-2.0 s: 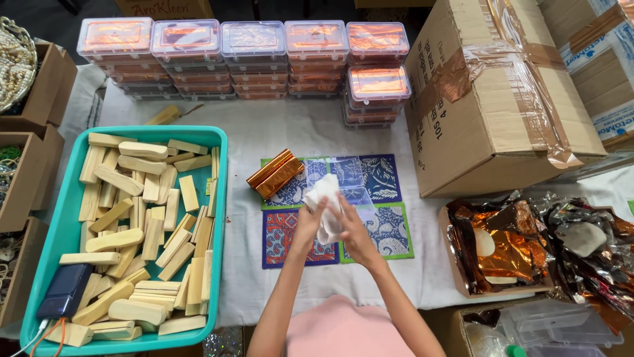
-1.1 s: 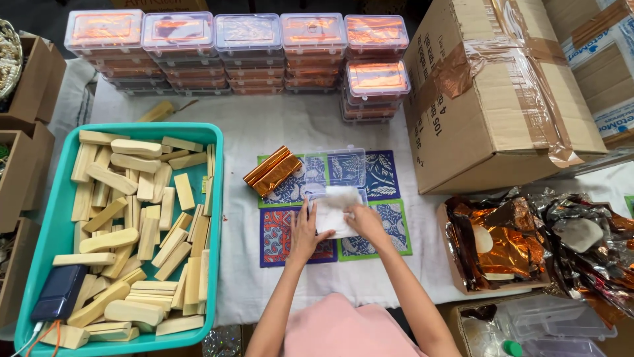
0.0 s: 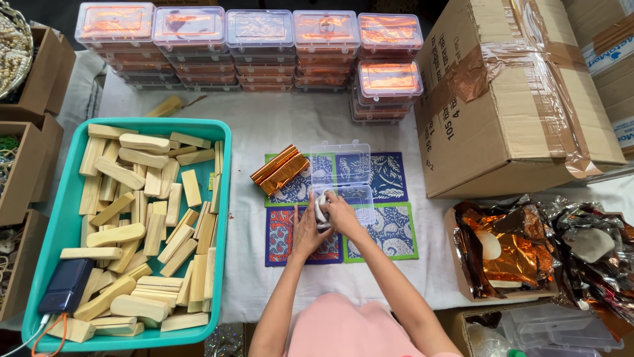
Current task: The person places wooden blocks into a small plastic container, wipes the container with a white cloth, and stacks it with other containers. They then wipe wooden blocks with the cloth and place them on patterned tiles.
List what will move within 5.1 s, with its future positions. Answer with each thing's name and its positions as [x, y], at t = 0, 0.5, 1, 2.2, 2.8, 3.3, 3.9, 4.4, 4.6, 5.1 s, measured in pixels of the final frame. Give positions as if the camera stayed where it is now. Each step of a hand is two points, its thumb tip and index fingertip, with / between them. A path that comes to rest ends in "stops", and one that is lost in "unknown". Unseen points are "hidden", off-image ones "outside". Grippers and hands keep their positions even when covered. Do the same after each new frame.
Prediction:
white cloth: [321, 209] [348, 210] [322, 206] [337, 212] [321, 202] [343, 200] [325, 209] [320, 198] [327, 199] [352, 195]
right hand: [329, 214]/[321, 210] [354, 217]/[348, 215] [328, 212]/[321, 209] [348, 219]/[343, 219] [326, 203]/[323, 197] [357, 208]/[353, 200] [331, 213]/[327, 211] [327, 200]/[320, 195] [337, 200]/[331, 195] [347, 208]/[356, 200]

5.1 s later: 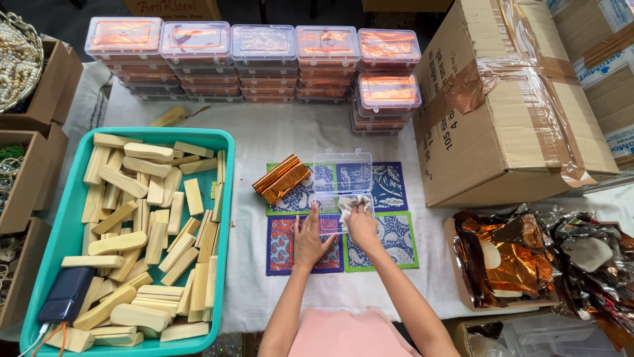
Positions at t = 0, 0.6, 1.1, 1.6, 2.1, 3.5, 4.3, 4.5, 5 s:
white cloth: [352, 205] [324, 213] [338, 208] [333, 221] [322, 212] [394, 194] [429, 219] stops
left hand: [339, 236]/[314, 204] [335, 237]/[314, 204] [338, 236]/[313, 205] [338, 235]/[314, 205] [335, 235]/[314, 205] [337, 236]/[312, 205] [326, 222]/[310, 200] [296, 194]/[289, 179] [295, 190]/[283, 175]
right hand: [347, 217]/[355, 210] [328, 220]/[320, 214] [348, 214]/[343, 203] [342, 226]/[335, 222] [331, 214]/[320, 207] [392, 204]/[395, 192] [349, 235]/[340, 228] stops

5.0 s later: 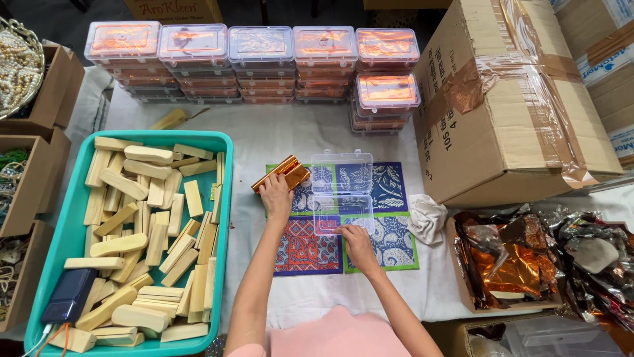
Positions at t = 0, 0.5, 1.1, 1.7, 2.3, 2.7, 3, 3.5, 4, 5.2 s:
flat copper foil-wrapped block: [288, 180] [297, 185] [345, 204] [344, 209] [345, 221] [344, 226] [344, 227] [341, 226] [339, 224] [345, 225]
long copper foil-wrapped block: [274, 173] [274, 173] [274, 173] [274, 173] [274, 173] [274, 173] [274, 173] [274, 173] [274, 173] [327, 194]
left hand: [292, 192]/[280, 177] [303, 190]/[289, 183] [343, 207]/[340, 200] [328, 214]/[323, 205] [323, 221]/[308, 205] [335, 223]/[332, 217] [335, 224]/[332, 218] [334, 223]/[332, 217] [292, 190]/[289, 185] [327, 199]/[325, 188]
right hand: [346, 238]/[335, 231] [344, 226]/[341, 214] [358, 212]/[352, 212] [356, 215]/[357, 210] [355, 219]/[354, 213] [353, 218]/[352, 213] [361, 212]/[359, 199] [341, 232]/[345, 214] [340, 232]/[345, 213] [356, 208]/[356, 199]

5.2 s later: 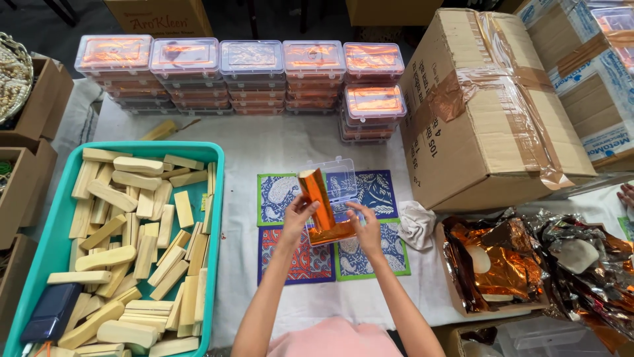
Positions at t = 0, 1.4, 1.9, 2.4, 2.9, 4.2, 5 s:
long copper foil-wrapped block: [317, 199] [333, 211] stops
left hand: [318, 204]/[315, 194] [326, 218]/[318, 208] [322, 218]/[315, 207] [320, 215]/[319, 208] [327, 226]/[318, 210] [326, 225]/[317, 210] [310, 225]/[307, 218]
right hand: [346, 212]/[346, 204] [346, 203]/[347, 202] [342, 204]/[347, 204] [342, 200]/[345, 195] [336, 226]/[340, 206] [357, 202]/[358, 186] [364, 201]/[362, 196]

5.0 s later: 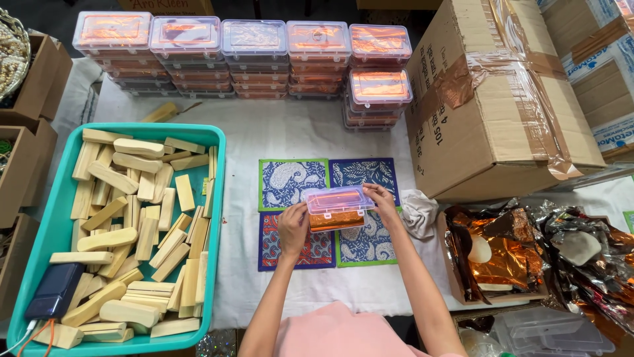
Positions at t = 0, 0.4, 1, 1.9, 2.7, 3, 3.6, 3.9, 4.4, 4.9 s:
left hand: [311, 212]/[308, 206] [305, 209]/[303, 207] [309, 212]/[300, 199] [309, 214]/[301, 201] [314, 221]/[311, 209] [314, 221]/[311, 208] [317, 223]/[311, 208] [319, 227]/[312, 209] [321, 231]/[312, 211] [316, 225]/[312, 210]
right hand: [365, 189]/[363, 185] [365, 194]/[364, 188] [360, 197]/[363, 187] [357, 199]/[364, 185] [341, 232]/[352, 192] [341, 231]/[350, 193] [341, 231]/[349, 194] [345, 230]/[344, 198] [343, 231]/[346, 198] [378, 213]/[393, 192]

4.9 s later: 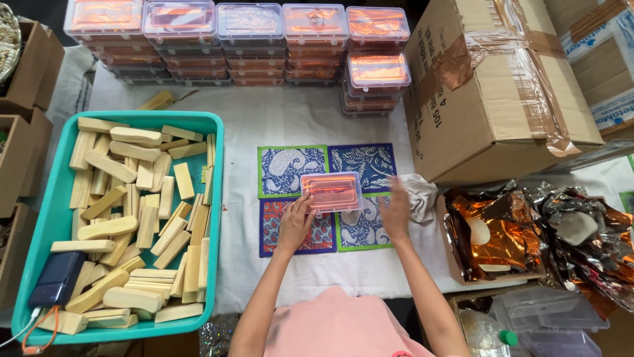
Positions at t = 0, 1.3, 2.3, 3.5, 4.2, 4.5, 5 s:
white cloth: [419, 196] [335, 191] [329, 192] [332, 192] [320, 180] [319, 200] [324, 174]
long copper foil-wrapped block: [331, 183] hidden [341, 178] [333, 178] [343, 181] [330, 182] [316, 185]
left hand: [315, 212]/[310, 198] [310, 188]/[308, 182] [324, 215]/[324, 206] [324, 215]/[299, 184] [320, 218]/[299, 186] stops
right hand: [376, 200]/[390, 177] [358, 183]/[369, 165] [342, 220]/[338, 204] [325, 200]/[319, 182] [307, 190]/[304, 169] [317, 210]/[317, 189] [320, 182]/[321, 160]

